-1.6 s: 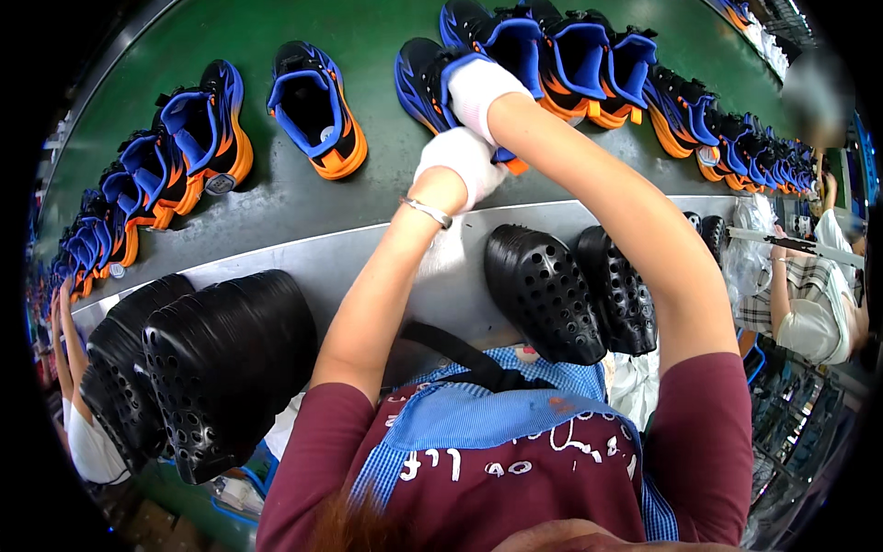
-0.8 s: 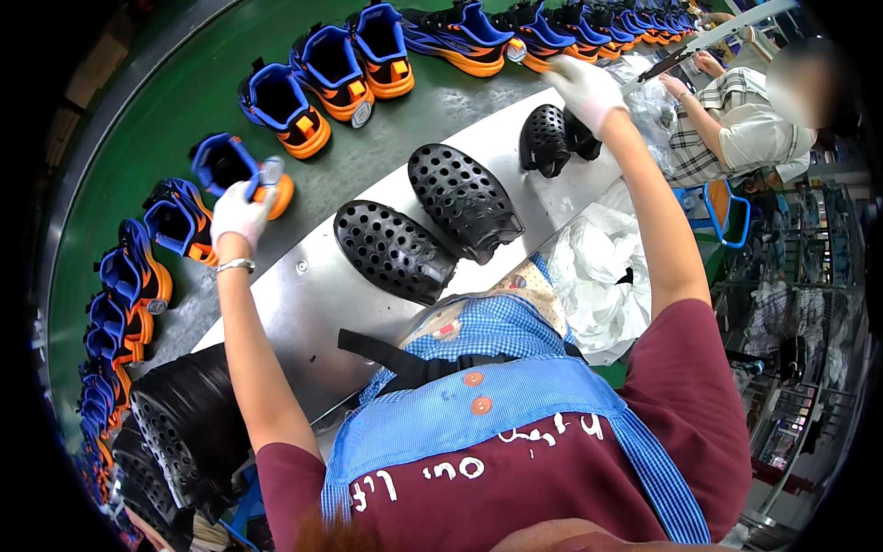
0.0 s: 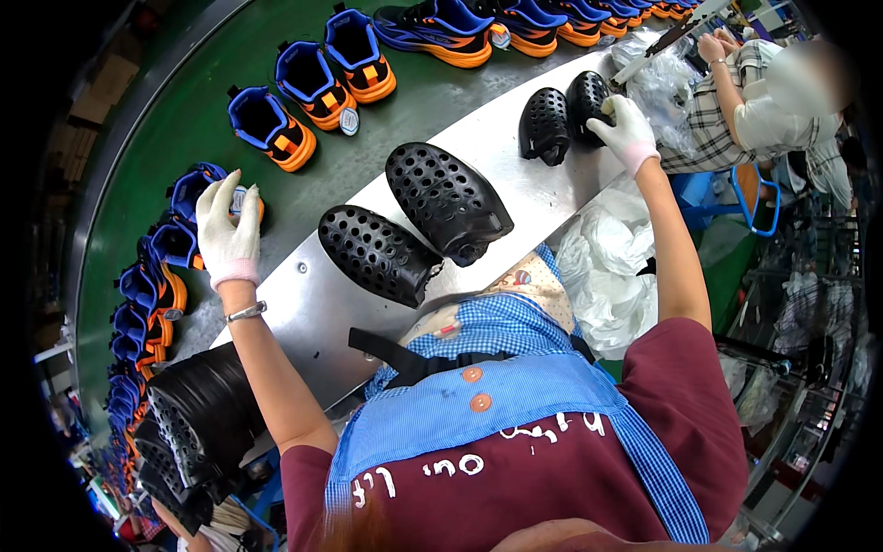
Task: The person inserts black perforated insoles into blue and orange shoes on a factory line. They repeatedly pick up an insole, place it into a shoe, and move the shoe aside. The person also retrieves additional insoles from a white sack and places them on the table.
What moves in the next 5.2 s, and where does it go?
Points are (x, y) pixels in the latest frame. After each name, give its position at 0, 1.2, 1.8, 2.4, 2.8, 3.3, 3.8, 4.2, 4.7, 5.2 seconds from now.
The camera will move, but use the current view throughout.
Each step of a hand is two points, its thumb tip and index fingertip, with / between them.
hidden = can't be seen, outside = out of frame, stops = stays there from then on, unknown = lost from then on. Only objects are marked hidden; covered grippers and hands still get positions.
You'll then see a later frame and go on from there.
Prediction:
blue and orange shoe: (270, 127) (270, 127) (269, 159) (268, 165) (253, 172) (233, 176) (217, 204) (200, 220) stops
black perforated insole: (586, 103) (258, 174) (258, 149) hidden hidden hidden hidden hidden hidden hidden
black perforated insole: (544, 124) (544, 124) (544, 124) (544, 124) (544, 124) (544, 124) (544, 124) (554, 125) (321, 177) (259, 194)
left hand: (249, 190)/(235, 174) (259, 160)/(281, 143) (310, 180)/(304, 170) (336, 185)/(323, 192) (300, 172)/(295, 194) (258, 170)/(259, 179) (238, 213)/(215, 206) (257, 193)/(241, 180) (270, 147)/(321, 118) (239, 171)/(244, 157)
right hand: (592, 122)/(607, 110) (296, 184)/(320, 154) (274, 147)/(303, 127) (277, 173)/(275, 169) (274, 170)/(275, 153) (585, 109)/(585, 94) (558, 153)/(570, 122) (569, 154)/(584, 132) (400, 195)/(375, 138) (301, 217)/(333, 185)

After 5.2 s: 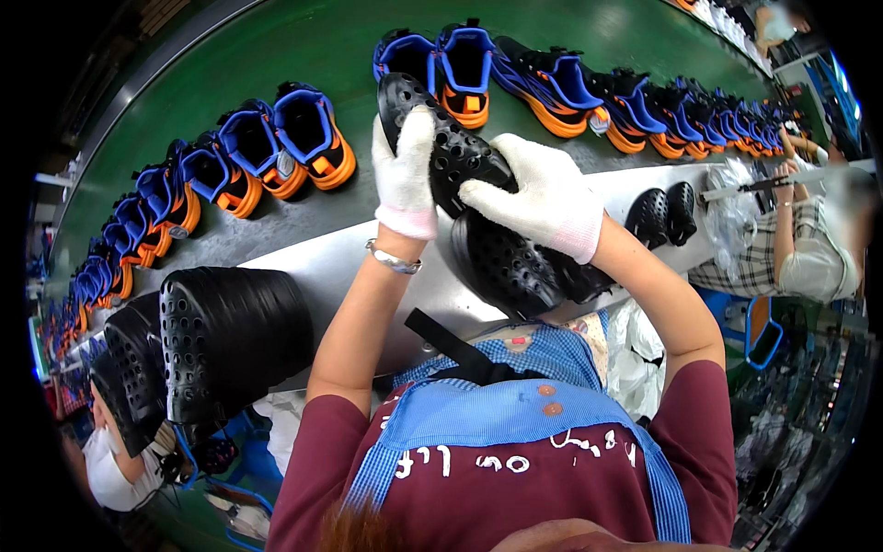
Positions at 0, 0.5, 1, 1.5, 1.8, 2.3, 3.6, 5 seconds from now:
blue and orange shoe with tag: (404, 59) (407, 72) (405, 101) (406, 100) (407, 104) (400, 108) (709, 188) (709, 188)
blue and orange shoe: (465, 73) (465, 73) (465, 73) (465, 73) (465, 73) (465, 73) (465, 73) (450, 99)
black perforated insole: (444, 146) (458, 105) hidden hidden hidden hidden hidden hidden
black perforated insole: (680, 211) (680, 211) (680, 211) (680, 211) (684, 210) (689, 209) (562, 158) (465, 100)
left hand: (416, 111)/(417, 101) (440, 124)/(429, 111) (467, 152)/(446, 148) (458, 149)/(440, 153) (447, 141)/(428, 151) (425, 138)/(410, 121) (557, 144)/(565, 133) (506, 150)/(484, 150)
right hand: (467, 190)/(495, 177) (490, 120)/(523, 118) (417, 115)/(431, 109) (411, 115)/(418, 108) (618, 122)/(618, 113) (681, 224)/(694, 215) (596, 209)/(609, 169) (472, 116)/(485, 113)

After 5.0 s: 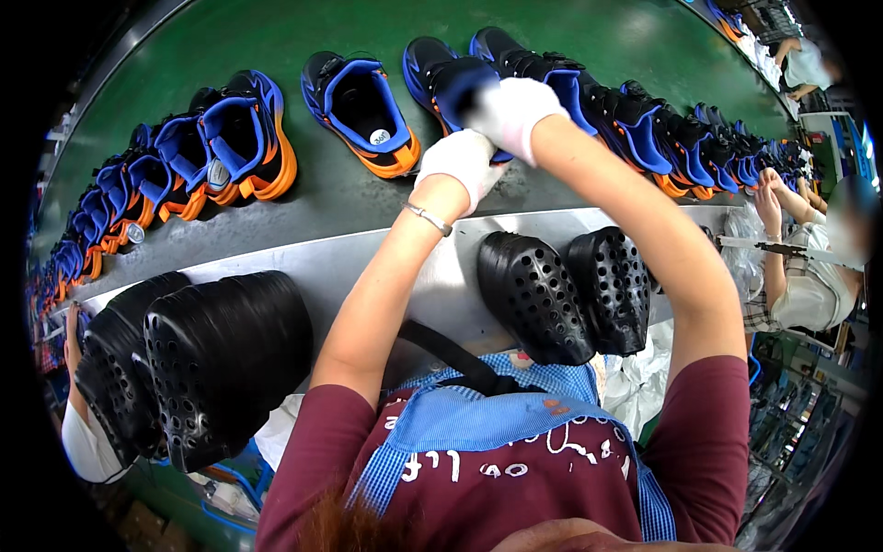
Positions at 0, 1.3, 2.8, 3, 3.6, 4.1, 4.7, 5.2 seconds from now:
blue and orange shoe: (451, 88) (696, 154) stops
stack of black perforated insoles: hidden hidden hidden (615, 343) (609, 343) (603, 343) (602, 338) (594, 336)
left hand: (510, 160)/(484, 155) (641, 228)/(654, 194) (719, 283)/(717, 283) (706, 287)/(707, 282) (699, 353)/(711, 352) (615, 344)/(630, 332) (620, 324)/(627, 323) (619, 316)/(634, 307)
right hand: (476, 117)/(491, 113) (637, 355)/(631, 358) (677, 322)/(677, 320) (634, 331)/(632, 333) (619, 331)/(612, 335) (624, 334)/(620, 329) (623, 343)/(621, 337) (616, 347)/(613, 346)

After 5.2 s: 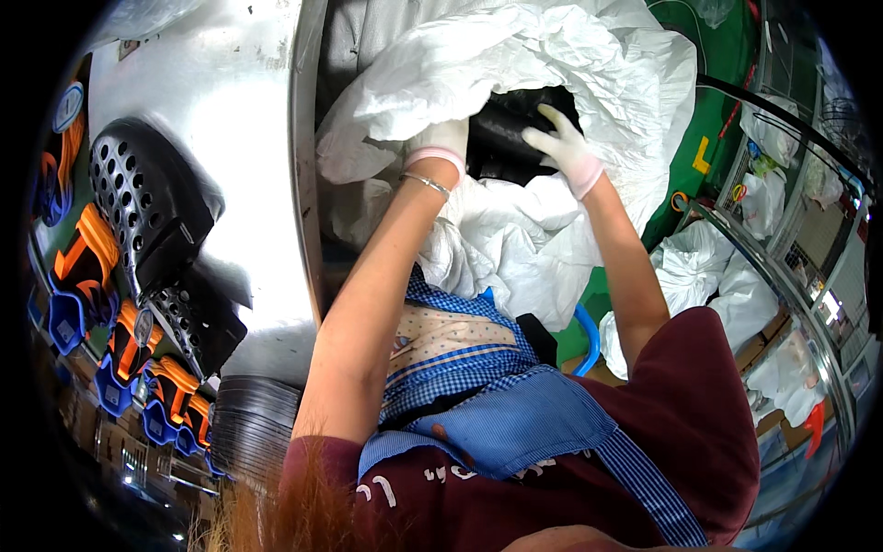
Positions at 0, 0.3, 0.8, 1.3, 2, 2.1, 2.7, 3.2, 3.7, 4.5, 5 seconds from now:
blue and orange shoe with tag: (126, 355) (126, 355) (126, 355) (126, 355) (126, 355) (126, 355) (126, 355) (126, 355) (126, 355) (155, 399) (130, 404)
blue and orange shoe: (83, 273) (83, 273) (83, 273) (83, 273) (83, 273) (83, 273) (83, 273) (83, 273) (83, 273) (149, 359) (106, 375)
stack of black perforated insoles: (504, 132) (500, 123) (533, 115) (607, 211) (430, 283) (429, 286) (124, 139) (81, 168) (125, 31) outside (133, 47)
left hand: (468, 110)/(470, 64) (460, 124)/(451, 97) (522, 130)/(542, 61) (555, 343)/(478, 229) (418, 388)/(338, 326) (409, 388)/(331, 328) unknown
right hand: (527, 137)/(538, 110) (523, 121)/(528, 103) (566, 137)/(541, 107) (736, 308)/(686, 174) (509, 267)/(467, 239) (507, 294)/(476, 247) (122, 57)/(127, 52) unknown

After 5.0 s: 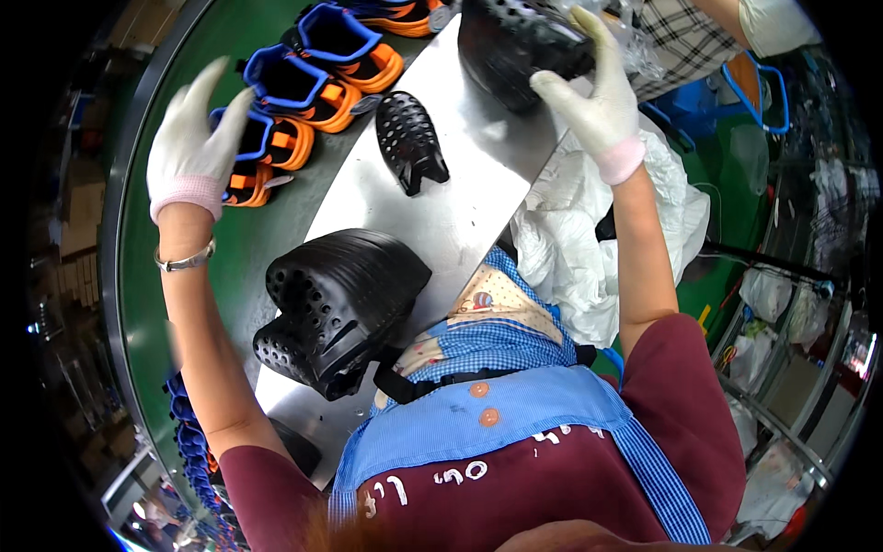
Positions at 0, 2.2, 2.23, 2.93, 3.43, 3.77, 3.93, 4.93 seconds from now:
left hand: (251, 92)/(225, 61) (542, 248)/(541, 224) (542, 250)/(539, 228) (552, 256)/(564, 231) (541, 256)/(554, 220) (540, 253)/(544, 215) (536, 256)/(541, 216) (534, 261)/(529, 255)
right hand: (544, 68)/(575, 13) (577, 272)/(586, 240) (582, 276)/(591, 243) (559, 276)/(568, 259) (595, 293)/(606, 261) (582, 280)/(591, 254) (578, 293)/(583, 255) (582, 290)/(589, 258)

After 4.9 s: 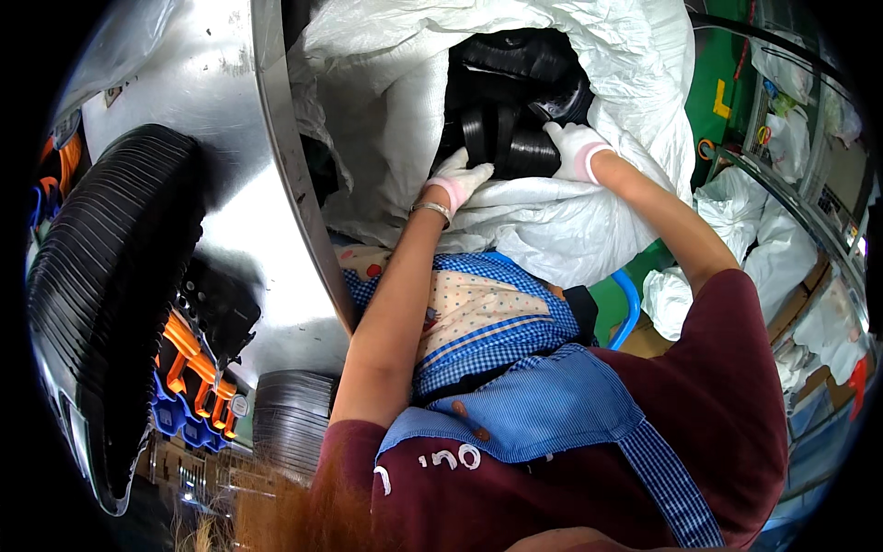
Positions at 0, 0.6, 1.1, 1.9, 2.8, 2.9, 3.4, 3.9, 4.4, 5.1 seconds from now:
stack of black perforated insoles: (508, 144) (515, 141) (509, 145) (508, 129) (173, 432) (151, 378) (143, 436) stops
left hand: (486, 167)/(479, 156) (485, 156)/(476, 142) (480, 144)/(465, 126) (454, 106)/(457, 118) (172, 319)/(168, 267) (180, 285)/(182, 236) (256, 248)/(239, 213) (369, 376)/(355, 312) (385, 476)/(359, 457) (271, 522)/(242, 499)
right hand: (558, 178)/(553, 128) (576, 173)/(565, 134) (540, 175)/(556, 134) (557, 106)/(522, 111) (163, 498)/(83, 405) (130, 425)/(91, 333) (91, 347)/(76, 329) unknown

